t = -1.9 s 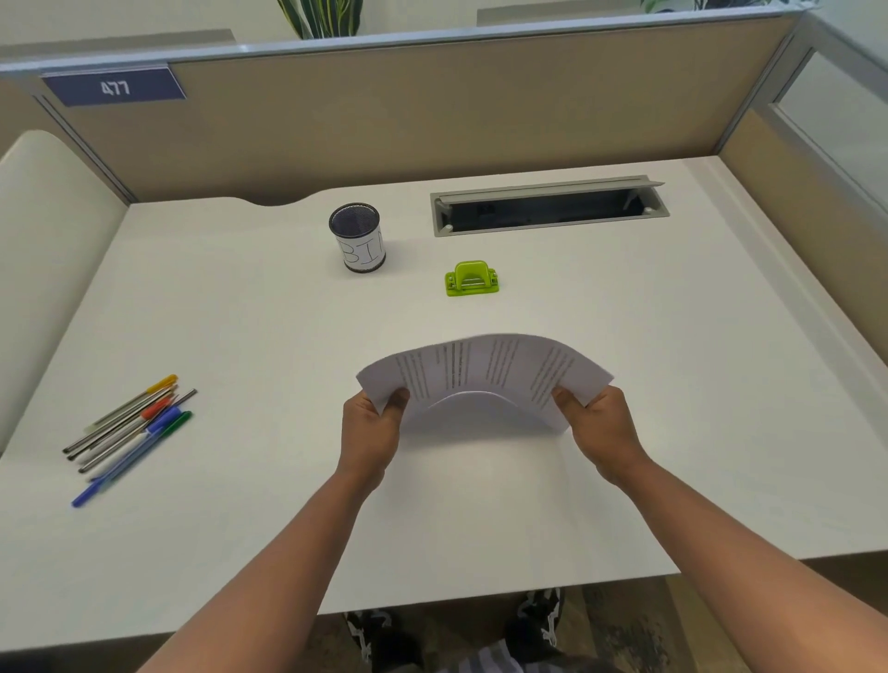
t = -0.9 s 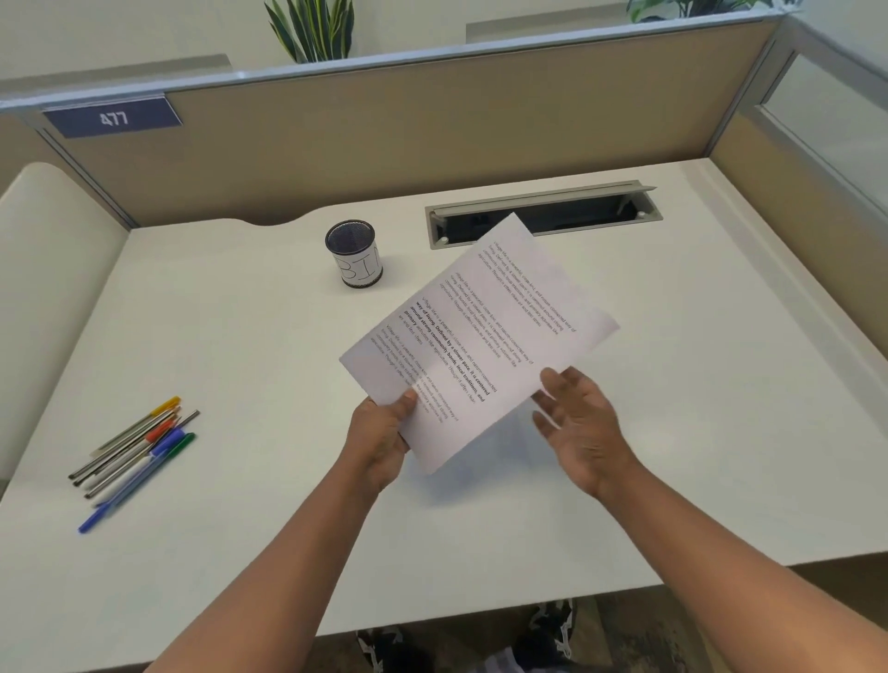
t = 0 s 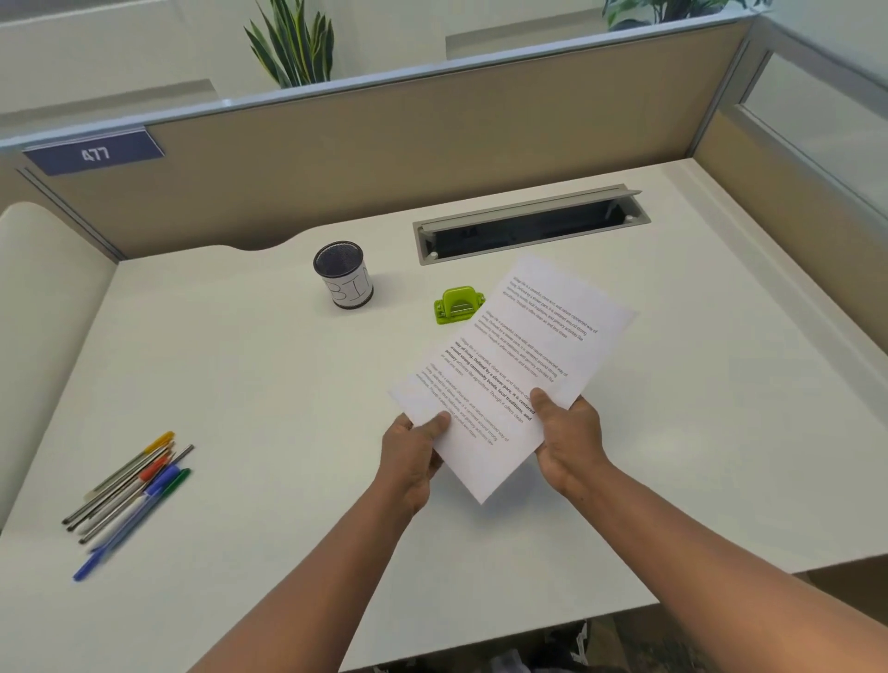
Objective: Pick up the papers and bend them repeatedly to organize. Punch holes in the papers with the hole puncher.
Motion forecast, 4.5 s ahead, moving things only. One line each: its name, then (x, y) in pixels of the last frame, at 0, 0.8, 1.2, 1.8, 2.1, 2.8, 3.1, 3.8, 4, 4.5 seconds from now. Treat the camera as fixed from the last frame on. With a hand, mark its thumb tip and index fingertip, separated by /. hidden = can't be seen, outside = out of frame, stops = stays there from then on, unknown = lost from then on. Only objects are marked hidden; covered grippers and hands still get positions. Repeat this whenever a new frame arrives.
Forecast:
stack of printed papers: (509, 372) (522, 372) (521, 360) (514, 400) (519, 420) (515, 435) (502, 431) stops
green hole puncher: (458, 305) (469, 283) (466, 282) (427, 354) (426, 412) (431, 441) stops
left hand: (443, 412)/(432, 401) (460, 293)/(450, 282) (460, 291)/(454, 297) (421, 362)/(411, 369) (418, 413)/(410, 415) (423, 436)/(416, 445) (423, 435)/(416, 446) (424, 435)/(416, 446) (427, 432)/(416, 444) (438, 432)/(413, 435)
right hand: (531, 395)/(535, 377) (541, 386)/(541, 375) (540, 375)/(541, 364) (544, 403)/(537, 389) (549, 422)/(539, 408) (542, 432)/(530, 417) (530, 427)/(519, 413) (528, 428)/(516, 415) stops

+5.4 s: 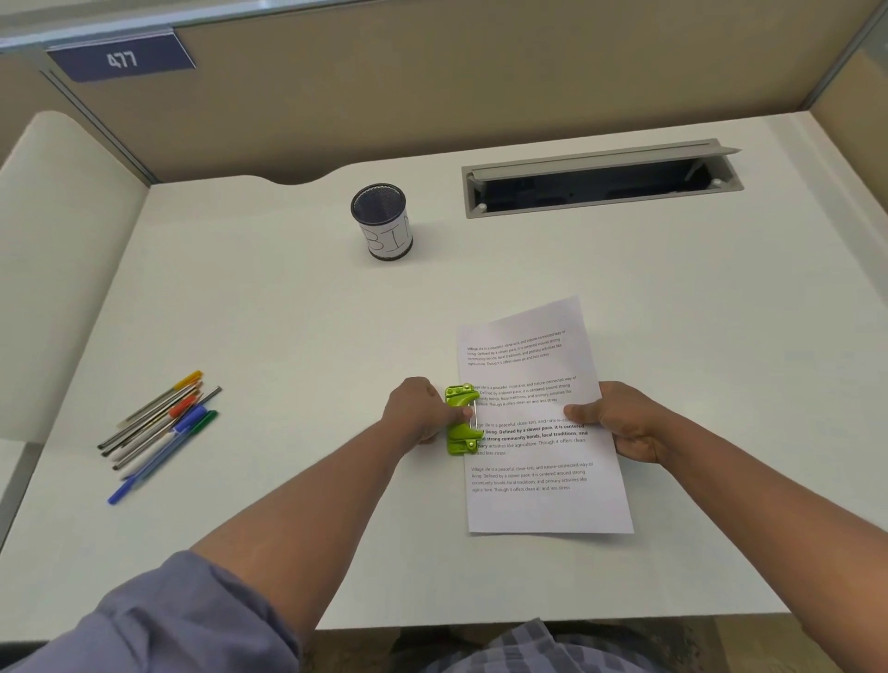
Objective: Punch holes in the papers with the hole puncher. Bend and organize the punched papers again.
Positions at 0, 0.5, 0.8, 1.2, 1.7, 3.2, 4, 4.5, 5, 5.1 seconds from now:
stack of printed papers: (536, 419) (550, 414) (576, 413) (626, 413) (778, 360) (799, 295) (793, 375) (787, 369) (791, 374) (811, 377)
green hole puncher: (463, 419) (466, 417) (467, 420) (485, 418) stops
left hand: (473, 411)/(436, 408) (475, 406)/(440, 409) (478, 407)/(442, 409) (507, 368)/(463, 356) (674, 353)/(678, 334) (717, 345)/(712, 318) (666, 320)/(667, 296) (652, 344)/(663, 332) (654, 343)/(668, 331) (667, 331)/(679, 323)
right hand: (565, 417)/(554, 403) (579, 411)/(567, 393) (608, 416)/(595, 396) (657, 416)/(644, 393) (794, 395)/(787, 374) (821, 425)/(839, 389) (856, 432)/(876, 407) (825, 438)/(836, 417) (822, 444)/(842, 426) (829, 443)/(848, 425)

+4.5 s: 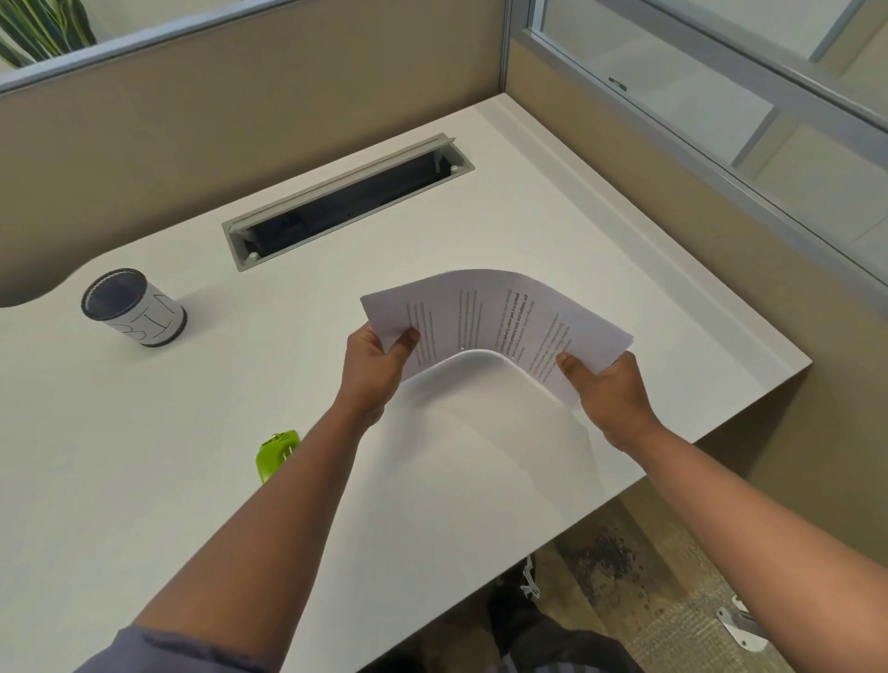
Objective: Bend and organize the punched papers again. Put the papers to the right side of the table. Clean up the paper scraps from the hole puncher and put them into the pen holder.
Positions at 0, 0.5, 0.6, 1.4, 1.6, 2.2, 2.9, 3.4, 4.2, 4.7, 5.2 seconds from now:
stack of printed papers: (494, 314) (494, 317) (502, 314) (536, 299) (548, 300) (544, 321) (546, 321) (549, 312) stops
green hole puncher: (277, 455) (277, 455) (277, 455) (277, 455) (277, 455) (277, 455) (277, 455) (277, 455) (276, 474) stops
left hand: (412, 331)/(414, 317) (413, 330)/(416, 315) (415, 316)/(418, 306) (487, 239)/(476, 204) (511, 296)/(480, 228) (537, 365)/(508, 317) (481, 370)/(461, 329) (291, 420)/(271, 402) (291, 458)/(259, 469) stops
right hand: (562, 354)/(564, 333) (562, 360)/(565, 339) (563, 357)/(567, 337) (596, 276)/(583, 273) (604, 280)/(596, 278) (595, 294)/(585, 288) (534, 326)/(522, 307) (342, 467)/(330, 408) (305, 508)/(289, 423) stops

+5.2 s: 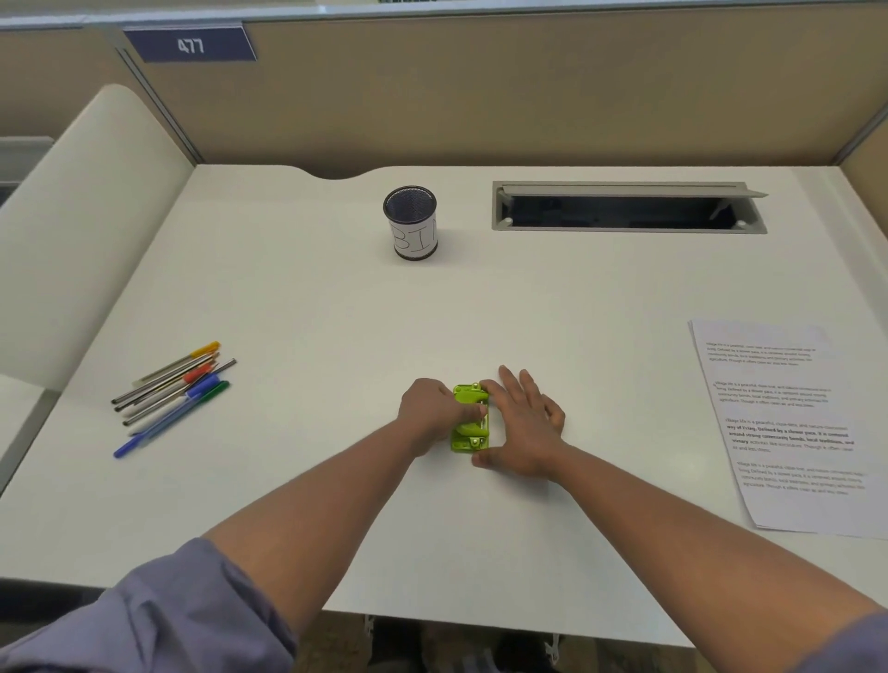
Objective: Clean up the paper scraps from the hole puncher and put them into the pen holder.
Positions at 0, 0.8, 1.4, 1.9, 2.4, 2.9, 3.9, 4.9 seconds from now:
green hole puncher: (470, 418) (349, 391) (294, 392) stops
left hand: (485, 412)/(452, 407) (353, 383)/(330, 383) (304, 381)/(278, 379) (404, 351)/(396, 333) (403, 345)/(400, 329) stops
right hand: (473, 460)/(484, 381) (474, 470)/(499, 368) (473, 469)/(493, 369) (475, 456)/(473, 408) (477, 445)/(474, 450) (467, 394)/(469, 401) (428, 198)/(416, 196) (460, 341)/(454, 343)

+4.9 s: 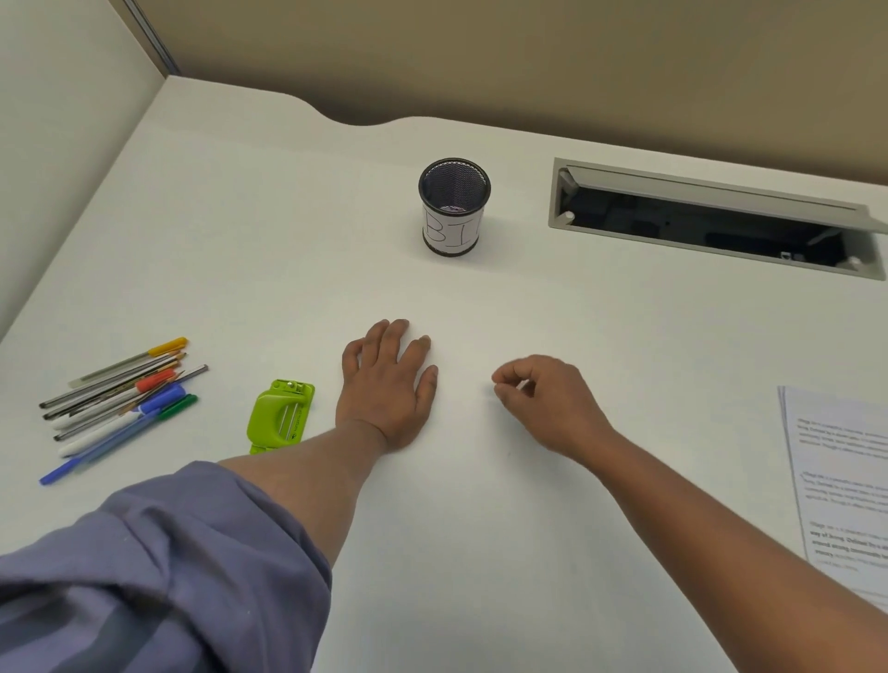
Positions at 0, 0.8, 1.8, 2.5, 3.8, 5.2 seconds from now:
tiny paper scrap: hidden hidden hidden (526, 420) (445, 197) hidden
right hand: (502, 388)/(494, 389) (514, 453)/(504, 448) (554, 459)/(531, 471) (531, 428)/(531, 430) (465, 184)/(466, 186) (473, 195)/(470, 202)

